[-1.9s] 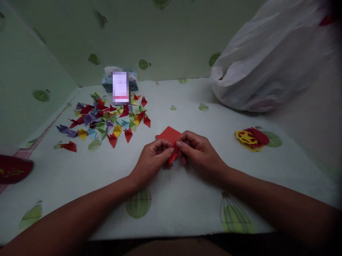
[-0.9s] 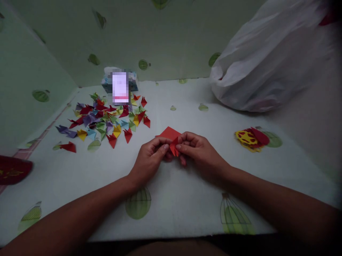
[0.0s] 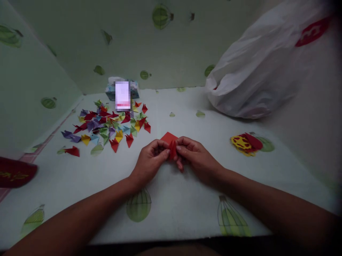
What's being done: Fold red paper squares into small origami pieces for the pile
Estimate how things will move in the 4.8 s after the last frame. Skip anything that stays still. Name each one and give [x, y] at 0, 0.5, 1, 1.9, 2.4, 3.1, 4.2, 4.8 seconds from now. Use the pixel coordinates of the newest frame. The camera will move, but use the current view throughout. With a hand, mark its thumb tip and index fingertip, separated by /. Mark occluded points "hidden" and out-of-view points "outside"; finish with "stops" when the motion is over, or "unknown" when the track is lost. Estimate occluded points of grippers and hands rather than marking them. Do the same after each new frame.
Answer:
right hand: [173, 147]/[175, 149] [173, 150]/[173, 152] [173, 151]/[174, 152] [173, 151]/[176, 154] [174, 151]/[178, 156] [173, 150]/[176, 155] [173, 150]/[177, 144] [174, 152]/[175, 152]

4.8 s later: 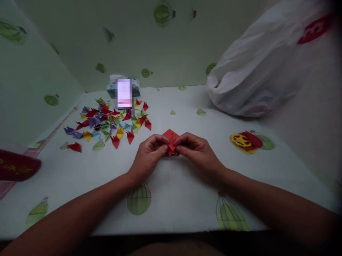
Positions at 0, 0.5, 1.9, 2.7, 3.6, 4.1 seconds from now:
left hand: [172, 146]/[168, 144] [171, 144]/[165, 141] [176, 148]/[173, 156] [171, 140]/[170, 146] stops
right hand: [174, 148]/[175, 147] [175, 145]/[176, 143] [173, 144]/[181, 150] [175, 140]/[180, 147] stops

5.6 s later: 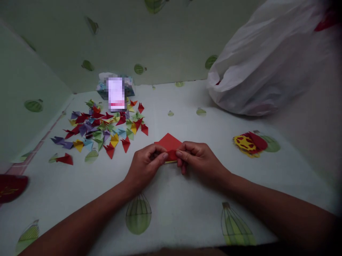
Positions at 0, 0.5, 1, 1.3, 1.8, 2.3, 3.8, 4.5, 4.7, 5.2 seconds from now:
left hand: [168, 154]/[167, 157] [172, 155]/[167, 162] [174, 158]/[171, 167] [171, 153]/[168, 158] [171, 154]/[168, 157] [174, 159]/[170, 163] [172, 157]/[169, 163] [175, 158]/[170, 162] [173, 157]/[167, 164] [170, 153]/[166, 160]
right hand: [173, 153]/[180, 162] [174, 148]/[178, 158] [173, 153]/[181, 163] [173, 154]/[177, 159] [172, 157]/[177, 162] [173, 161]/[177, 163] [171, 158]/[173, 159] [172, 157]/[177, 161] [171, 157]/[178, 163] [171, 161]/[172, 166]

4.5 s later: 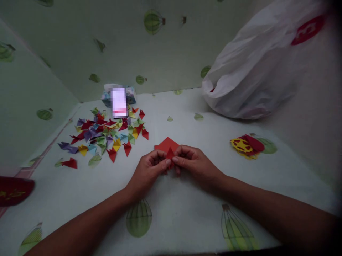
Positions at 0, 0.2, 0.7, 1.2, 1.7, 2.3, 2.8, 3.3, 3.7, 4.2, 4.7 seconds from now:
left hand: [173, 159]/[169, 163] [171, 158]/[167, 166] [169, 154]/[165, 162] [168, 153]/[164, 160] [166, 154]/[163, 160] [170, 157]/[166, 164] [174, 160]/[167, 158] [171, 161]/[165, 155] [169, 161]/[167, 160] [171, 161]/[164, 157] [171, 157]/[168, 164]
right hand: [171, 158]/[176, 162] [170, 159]/[176, 165] [169, 162]/[171, 167] [169, 162]/[175, 168] [167, 164]/[173, 169] [168, 161]/[174, 169] [170, 160]/[175, 158] [173, 160]/[176, 160] [173, 161]/[176, 161] [171, 156]/[173, 161] [170, 158]/[176, 164]

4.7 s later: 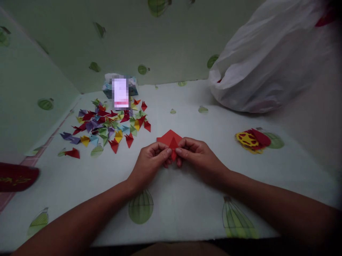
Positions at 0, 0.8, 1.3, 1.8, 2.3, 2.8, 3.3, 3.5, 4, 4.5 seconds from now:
left hand: [174, 149]/[171, 156] [175, 150]/[173, 155] [178, 153]/[174, 157] [175, 153]/[173, 156] [170, 150]/[170, 151] [169, 150]/[167, 152] [175, 153]/[171, 150] [175, 151]/[170, 159] [180, 153]/[173, 160] [177, 154]/[170, 153]
right hand: [173, 149]/[179, 156] [173, 149]/[180, 156] [174, 148]/[178, 155] [177, 145]/[179, 150] [176, 149]/[178, 150] [176, 150]/[178, 151] [174, 152]/[177, 154] [174, 154]/[177, 155] [174, 155]/[172, 152] [173, 152]/[180, 156]

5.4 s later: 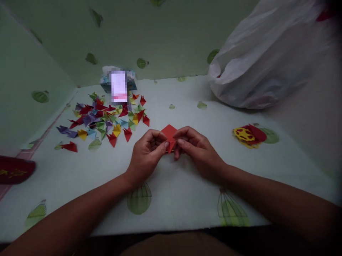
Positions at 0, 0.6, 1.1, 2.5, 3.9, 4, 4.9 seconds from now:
left hand: [170, 143]/[165, 142] [175, 146]/[172, 150] [170, 138]/[174, 146] [172, 144]/[171, 149] [171, 143]/[166, 144] [171, 143]/[166, 144] [169, 144]/[168, 147]
right hand: [176, 140]/[175, 141] [174, 143]/[179, 148] [176, 138]/[182, 146] [170, 148]/[176, 154] [172, 143]/[173, 149] [171, 144]/[173, 150] [171, 148]/[172, 151]

